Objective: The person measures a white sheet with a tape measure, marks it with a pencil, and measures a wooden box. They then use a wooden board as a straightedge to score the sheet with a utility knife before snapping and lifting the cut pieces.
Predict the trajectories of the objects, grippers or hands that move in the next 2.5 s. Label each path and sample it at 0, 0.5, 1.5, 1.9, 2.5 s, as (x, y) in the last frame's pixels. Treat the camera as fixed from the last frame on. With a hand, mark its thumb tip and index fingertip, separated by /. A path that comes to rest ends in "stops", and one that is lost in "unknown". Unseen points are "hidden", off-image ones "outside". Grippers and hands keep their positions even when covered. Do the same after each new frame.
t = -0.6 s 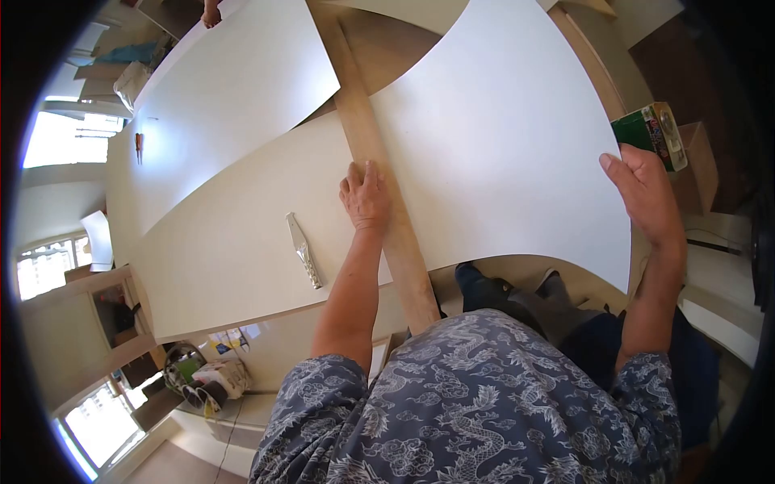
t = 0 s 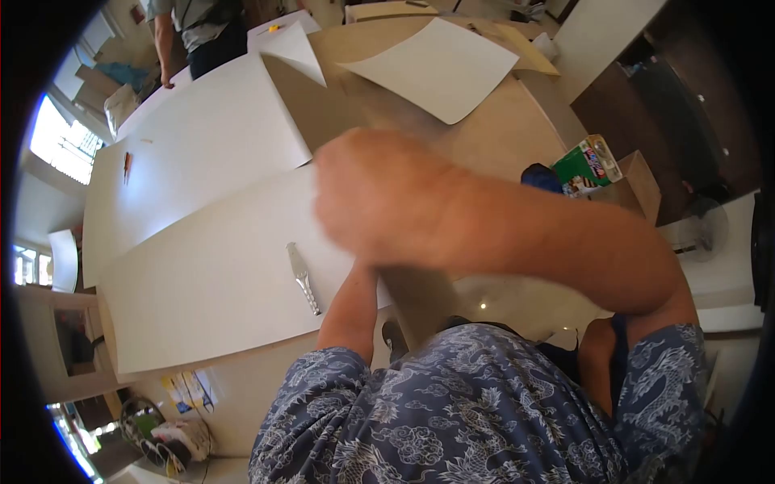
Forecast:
cut white sheet piece: (309, 97) (456, 113) (451, 102) (444, 94) (467, 111)
cut white sheet piece: (438, 68) (438, 68) (438, 68) (438, 68) (422, 62)
right hand: (335, 213)/(355, 208) (533, 16)/(540, 42) (459, 143)/(453, 145) (438, 131)/(430, 134) (481, 144)/(475, 148)

